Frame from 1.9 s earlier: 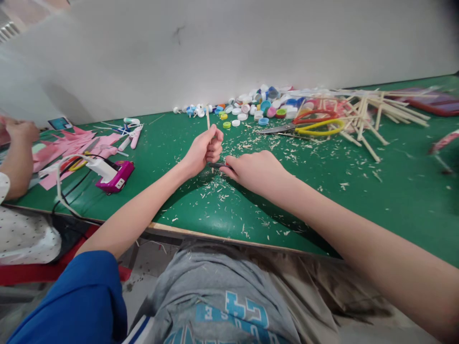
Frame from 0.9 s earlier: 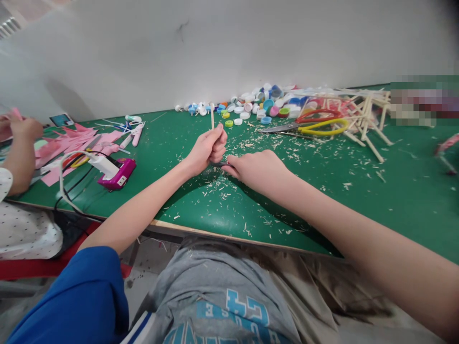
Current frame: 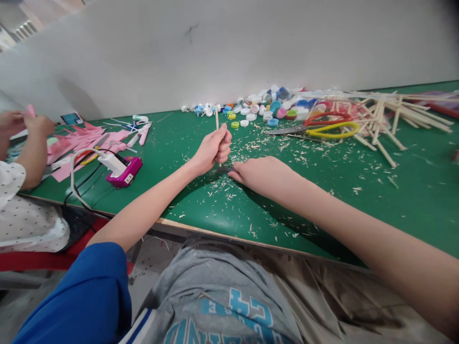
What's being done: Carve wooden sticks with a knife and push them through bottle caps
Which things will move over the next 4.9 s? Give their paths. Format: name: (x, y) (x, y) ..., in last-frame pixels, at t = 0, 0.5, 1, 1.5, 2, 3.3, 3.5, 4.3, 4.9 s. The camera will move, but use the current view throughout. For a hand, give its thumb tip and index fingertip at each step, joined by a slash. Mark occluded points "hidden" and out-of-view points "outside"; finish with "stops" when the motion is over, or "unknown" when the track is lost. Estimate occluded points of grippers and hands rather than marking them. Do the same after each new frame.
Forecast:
red-handled knife: (236, 171) (238, 168) (236, 168) (238, 168) (237, 168) (239, 169) (239, 169) (257, 168) (255, 158)
left hand: (229, 120)/(225, 141) (220, 115)/(215, 143) (218, 113)/(215, 144) (222, 113)/(220, 142) (221, 115)/(220, 143) (224, 124)/(220, 152) (225, 124)/(219, 152) (227, 126)/(217, 152) (225, 125)/(215, 151)
right hand: (232, 172)/(243, 175) (233, 171)/(245, 170) (231, 168)/(243, 167) (233, 168)/(245, 167) (233, 170)/(245, 171) (234, 171)/(246, 171) (235, 170)/(247, 172) (244, 173)/(255, 174) (254, 164)/(241, 157)

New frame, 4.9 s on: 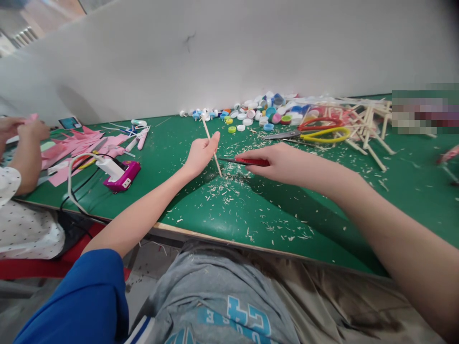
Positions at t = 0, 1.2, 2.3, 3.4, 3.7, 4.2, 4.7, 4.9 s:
red-handled knife: (251, 162) (245, 171) (241, 176) (242, 174) (244, 179) (241, 175) stops
right hand: (250, 168)/(237, 162) (236, 166)/(255, 179) (237, 171)/(251, 187) (236, 167)/(247, 182) (237, 172)/(249, 187) (236, 170)/(247, 184) stops

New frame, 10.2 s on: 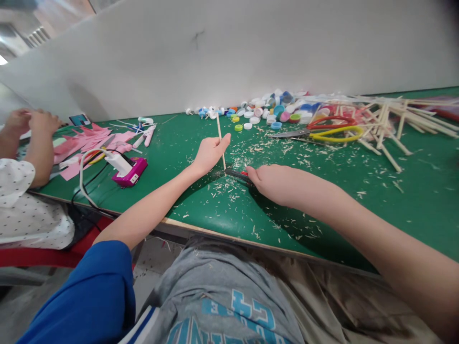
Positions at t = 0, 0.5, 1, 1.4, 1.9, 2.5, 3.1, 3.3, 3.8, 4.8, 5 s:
right hand: (251, 173)/(255, 181) (249, 169)/(264, 190) (246, 165)/(256, 180) (247, 166)/(256, 177) (248, 167)/(255, 177) (246, 164)/(256, 180) (246, 167)/(259, 184) (245, 167)/(256, 179) (247, 168)/(260, 185) (246, 167)/(255, 180) (247, 166)/(256, 181)

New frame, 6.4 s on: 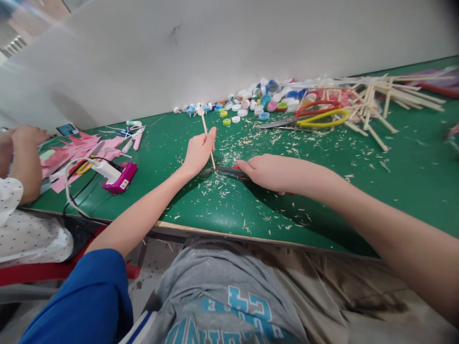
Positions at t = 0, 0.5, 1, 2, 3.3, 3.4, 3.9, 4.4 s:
right hand: (236, 163)/(253, 182) (238, 164)/(244, 172) (244, 173)/(244, 174) (235, 159)/(245, 172) (243, 170)/(243, 172) (239, 168)/(246, 175) (229, 162)/(242, 174) (236, 165)/(248, 176)

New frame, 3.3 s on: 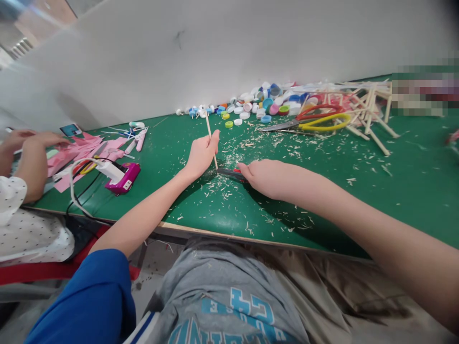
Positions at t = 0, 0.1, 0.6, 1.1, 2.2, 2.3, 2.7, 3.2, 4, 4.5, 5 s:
right hand: (244, 172)/(244, 174) (241, 170)/(247, 177) (231, 164)/(243, 176) (237, 167)/(249, 178) (239, 168)/(244, 173) (240, 170)/(247, 175) (236, 165)/(249, 179) (241, 166)/(260, 187) (240, 168)/(250, 178) (237, 160)/(249, 172) (236, 161)/(248, 173)

